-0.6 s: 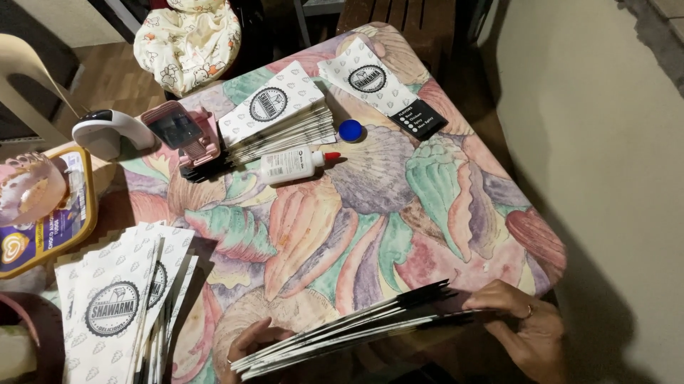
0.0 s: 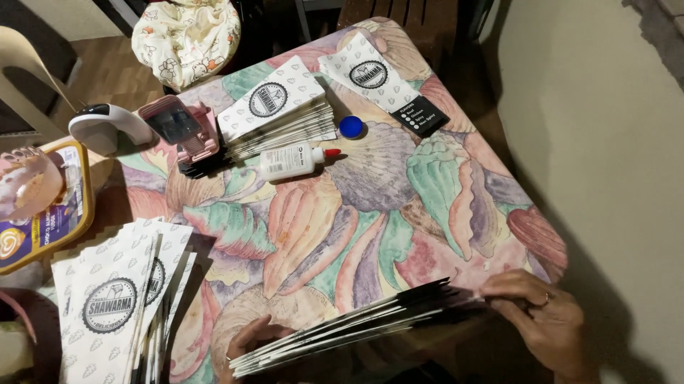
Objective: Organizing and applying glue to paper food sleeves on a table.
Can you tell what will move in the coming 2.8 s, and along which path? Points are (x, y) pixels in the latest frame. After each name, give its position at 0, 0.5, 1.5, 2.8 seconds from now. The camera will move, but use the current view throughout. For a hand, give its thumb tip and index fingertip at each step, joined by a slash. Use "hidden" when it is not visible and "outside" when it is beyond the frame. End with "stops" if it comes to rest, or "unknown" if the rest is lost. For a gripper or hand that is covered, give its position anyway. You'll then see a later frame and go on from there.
left hand: (262, 364)/(268, 317) (275, 368)/(271, 316) (281, 353)/(269, 315) (276, 353)/(270, 316)
right hand: (488, 301)/(486, 295) (475, 311)/(476, 305) (490, 298)/(482, 294) (467, 311)/(471, 293)

